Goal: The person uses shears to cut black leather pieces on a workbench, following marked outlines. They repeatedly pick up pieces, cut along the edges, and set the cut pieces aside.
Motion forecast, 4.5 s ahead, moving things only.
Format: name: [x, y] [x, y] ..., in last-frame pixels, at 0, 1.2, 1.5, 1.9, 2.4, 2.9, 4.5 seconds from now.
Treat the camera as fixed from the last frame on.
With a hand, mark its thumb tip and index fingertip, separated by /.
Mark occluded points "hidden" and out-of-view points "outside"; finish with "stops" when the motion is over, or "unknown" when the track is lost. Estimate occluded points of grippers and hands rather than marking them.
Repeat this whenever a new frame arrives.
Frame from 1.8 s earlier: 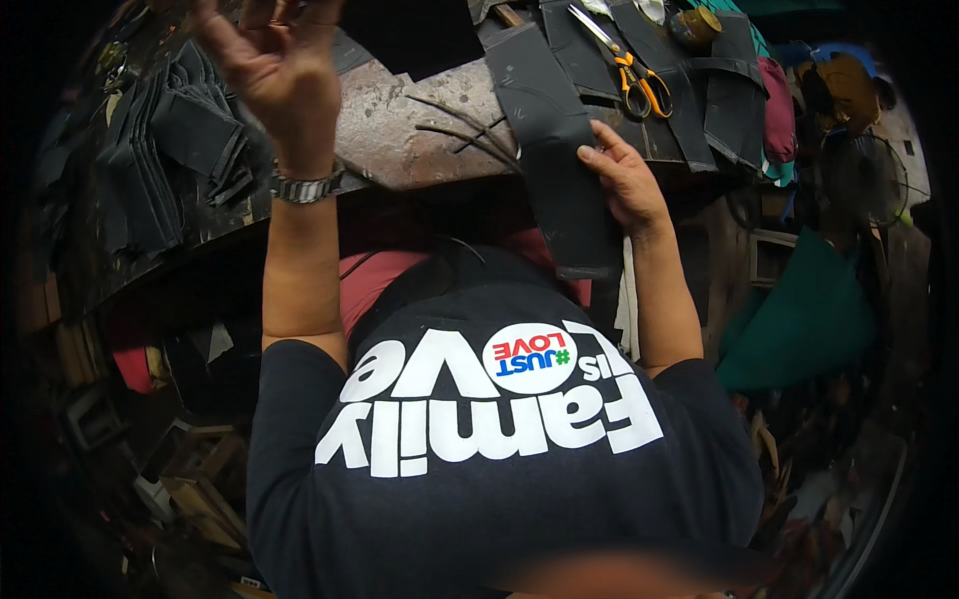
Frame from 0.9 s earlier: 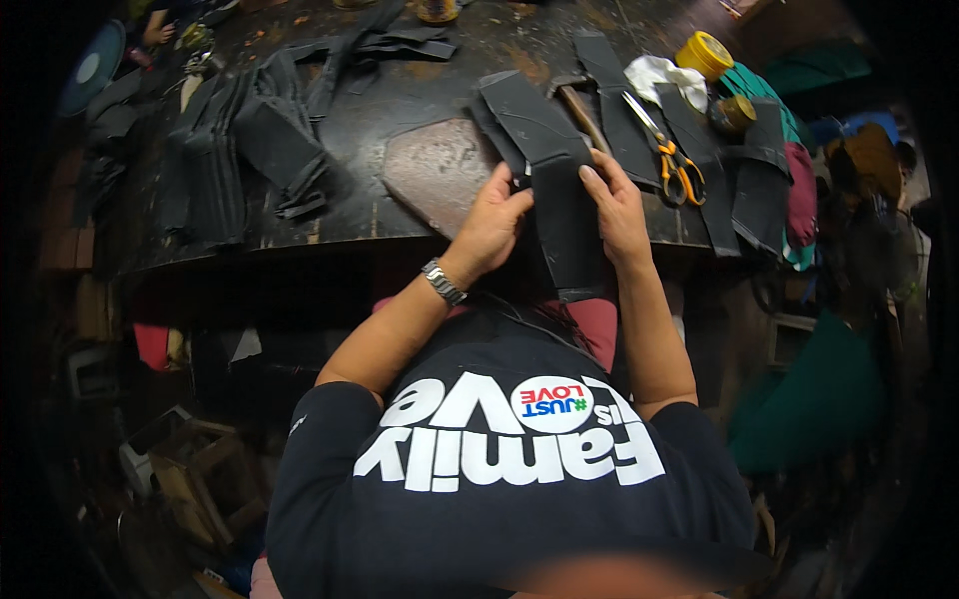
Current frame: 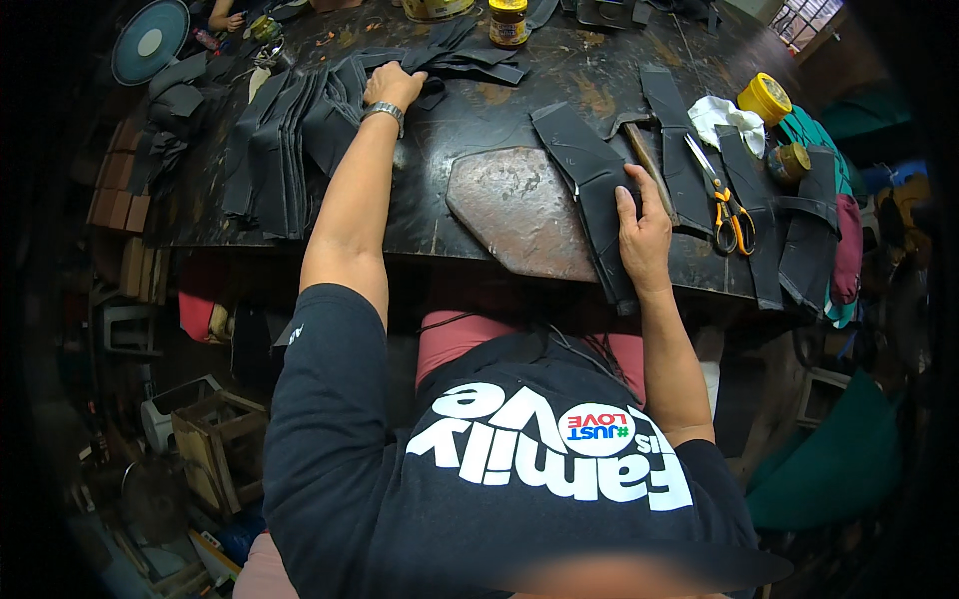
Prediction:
narrow black leather strip: [427, 67] [443, 29] [516, 89] [511, 97] [514, 99] [522, 110] [491, 91]
narrow black leather strip: hidden hidden [545, 73] [524, 77] [491, 81] stops
left hand: [423, 74]/[396, 68] outside [511, 95]/[515, 69] [473, 106]/[487, 76] [479, 116]/[480, 98] [474, 135]/[487, 136] [464, 92]/[467, 77]
right hand: [623, 189]/[631, 166] [622, 189]/[632, 166] [622, 190]/[631, 166] [614, 204]/[626, 175] [567, 123]/[566, 100] [602, 102]/[581, 95] [527, 97]/[507, 87]

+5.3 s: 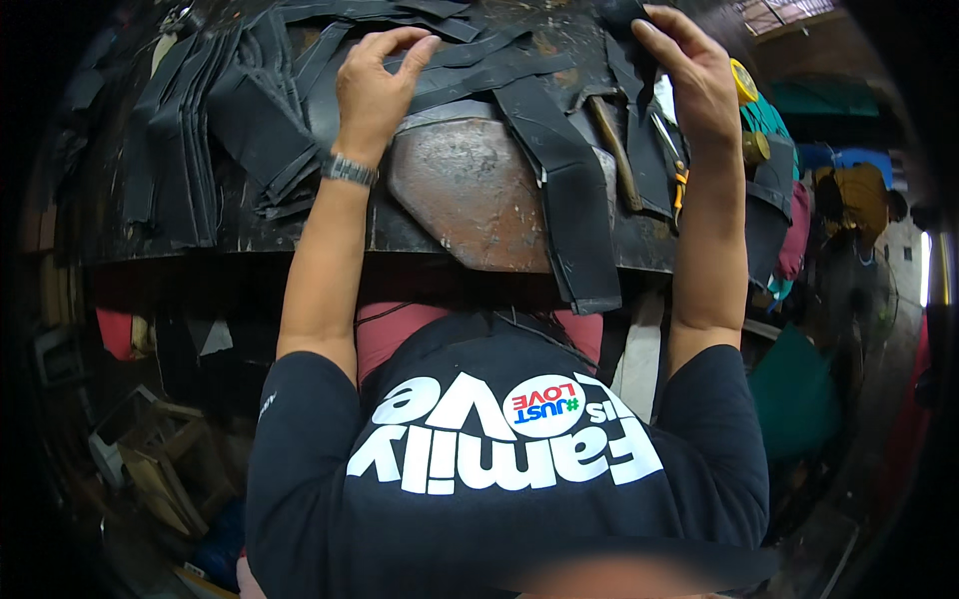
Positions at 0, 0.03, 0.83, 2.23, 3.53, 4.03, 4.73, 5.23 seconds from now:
black leather panel: [569, 177] [569, 177] [569, 177] [569, 177] [575, 198] [599, 253] [600, 233] [595, 265]
narrow black leather strip: [622, 18] [633, 27] [591, 192] [610, 228] [687, 277] [583, 246] [579, 232] [569, 237]
left hand: [436, 49]/[424, 41] [457, 58]/[451, 50] [577, 215]/[582, 215] [606, 260]/[616, 262] [563, 156]/[571, 161] [570, 208]/[585, 226] [574, 204]/[592, 214] [569, 207]/[571, 224]
right hand: [629, 27]/[623, 17] [647, 43]/[638, 29] [635, 203]/[631, 190] [640, 258]/[641, 229] [711, 289]/[700, 277] [650, 229]/[639, 206] [634, 224]/[629, 197] [633, 225]/[613, 222]

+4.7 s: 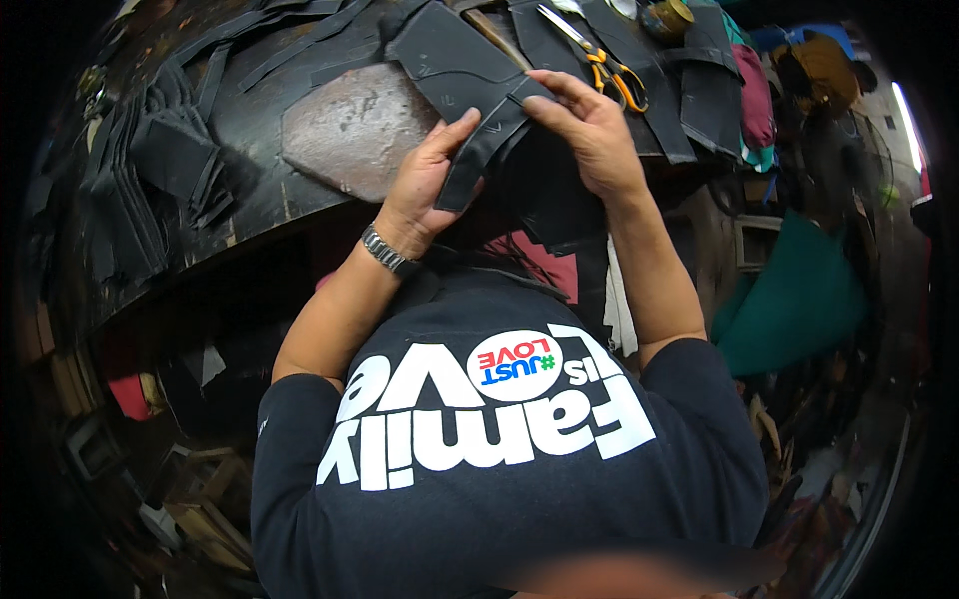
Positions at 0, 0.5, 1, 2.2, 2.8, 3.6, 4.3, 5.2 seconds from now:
black leather panel: [502, 127] [518, 164] [548, 193] [710, 94] [710, 68] [704, 57] [706, 65] [706, 65]
black leather panel: [539, 37] [539, 37] [539, 37] [539, 37] [539, 37] [539, 37] [539, 37] outside
black leather panel: [647, 78] [647, 78] [647, 78] [647, 78] [647, 78] [647, 78] [619, 43] [646, 37]
narrow black leather strip: [487, 138] [482, 147] [532, 193] [693, 71] [698, 60] [691, 57] [699, 58] [699, 58]
left hand: [461, 107]/[485, 111] [459, 113]/[476, 132] [425, 64]/[427, 36] [420, 73]/[419, 46] [421, 76]/[420, 49] [410, 67]/[412, 43] [484, 18]/[479, 11] outside
right hand: [530, 104]/[523, 83] [535, 107]/[516, 113] [588, 158]/[566, 154] [738, 80]/[724, 68] [727, 60]/[741, 71] [697, 60]/[732, 55] [617, 63]/[639, 48] [678, 58]/[689, 40]

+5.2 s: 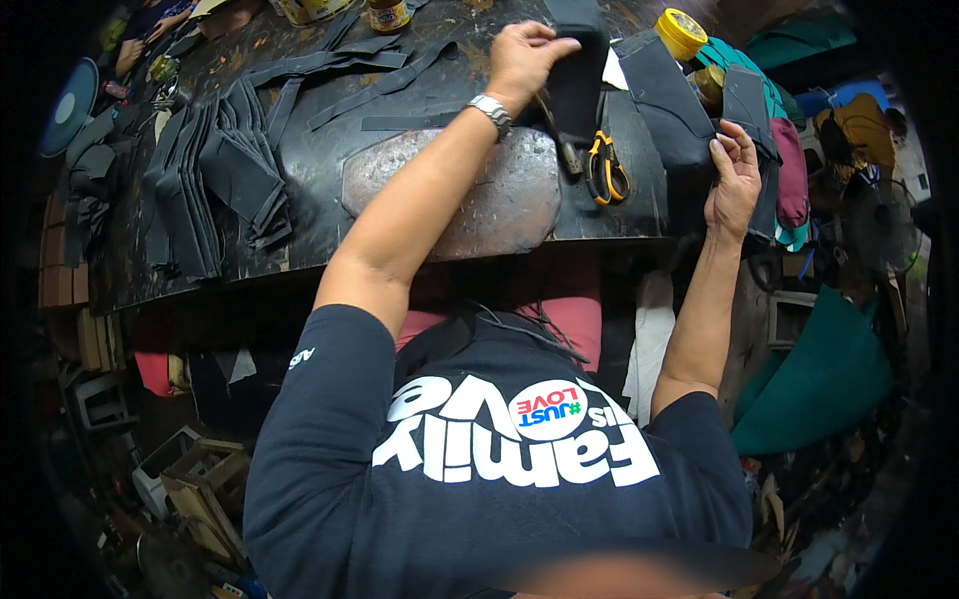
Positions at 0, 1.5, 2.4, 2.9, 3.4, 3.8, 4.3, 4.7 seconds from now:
black leather panel: [577, 67] [331, 244] [329, 240] [329, 238] [409, 206] [487, 215] [486, 199] [560, 189]
narrow black leather strip: [420, 120] [420, 120] [396, 99] [370, 97] [473, 99] [477, 268] [494, 227] [576, 232]
narrow black leather strip: [385, 85] [385, 85] [385, 85] [382, 87] [512, 87] [500, 252] [502, 218] [565, 228]
left hand: [574, 49]/[557, 37] [308, 266]/[325, 239] [333, 280]/[340, 245] [334, 277]/[342, 242] [382, 201]/[407, 182] [457, 204]/[490, 204] [466, 211]/[482, 184] [547, 251]/[550, 206]
right hand: [713, 140]/[726, 121] [472, 127]/[468, 112] [426, 93]/[411, 83] [411, 87]/[405, 75] [524, 86]/[506, 74] [533, 235]/[516, 210] [529, 227]/[531, 186] [591, 211]/[596, 172]

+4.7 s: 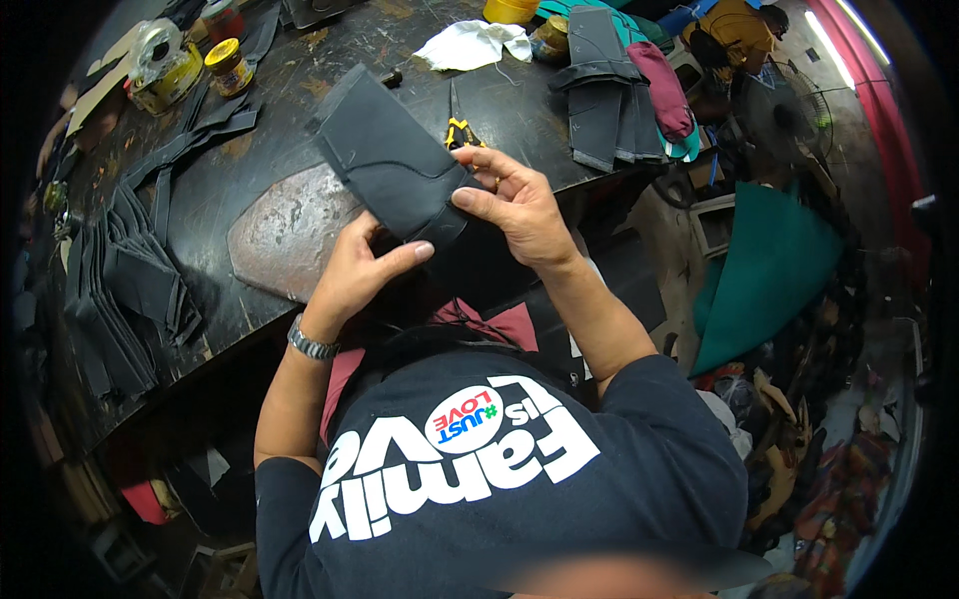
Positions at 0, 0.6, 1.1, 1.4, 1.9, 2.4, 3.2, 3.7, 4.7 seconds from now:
black leather panel: [420, 187] [588, 68] [587, 87] [602, 84] [611, 86] [652, 210] [644, 309] [693, 444] [668, 571]
stack of black leather panels with straps: [614, 102] [614, 102] [624, 100] [624, 97] [632, 97] [670, 222] [645, 323] [688, 442] [664, 574]
narrow black leather strip: [445, 222] [583, 59] [593, 77] [603, 72] [616, 70] [647, 217] [638, 314] hidden hidden
left hand: [429, 250]/[420, 207] [589, 64]/[566, 61] [593, 74]/[575, 75] [608, 71]/[586, 69] [611, 66]/[591, 59] [654, 217]/[635, 178] [647, 331]/[649, 295] [634, 249]/[638, 237] [579, 120]/[584, 121]
right hand: [456, 196]/[451, 157] [594, 52]/[608, 45] [632, 70]/[637, 86] [630, 73]/[615, 78] [655, 88]/[648, 69] [627, 260]/[703, 218] [619, 332]/[671, 323] [700, 448]/[707, 460] [676, 566]/[655, 588]

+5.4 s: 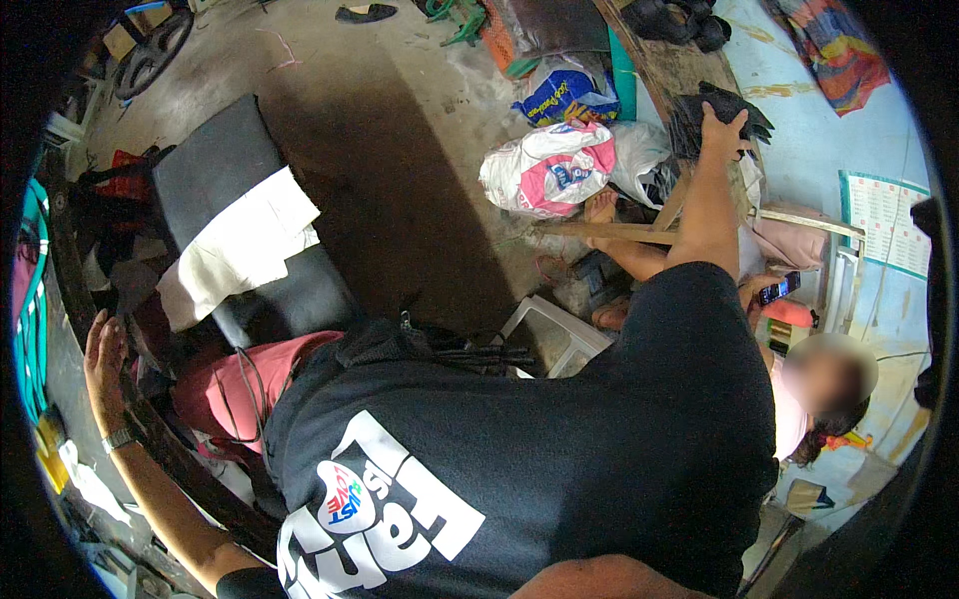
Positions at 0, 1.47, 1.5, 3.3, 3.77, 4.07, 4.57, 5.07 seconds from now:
black leather panel: [716, 120] [690, 50] [690, 48] hidden hidden hidden hidden hidden
stack of black leather panels with straps: [716, 120] [690, 50] [690, 48] hidden hidden hidden hidden hidden
left hand: [104, 329]/[106, 313] [125, 339]/[127, 324] [124, 342]/[126, 327] outside outside outside outside outside
right hand: [708, 106]/[747, 113] [678, 27]/[724, 49] [677, 27]/[724, 48] outside outside outside outside outside

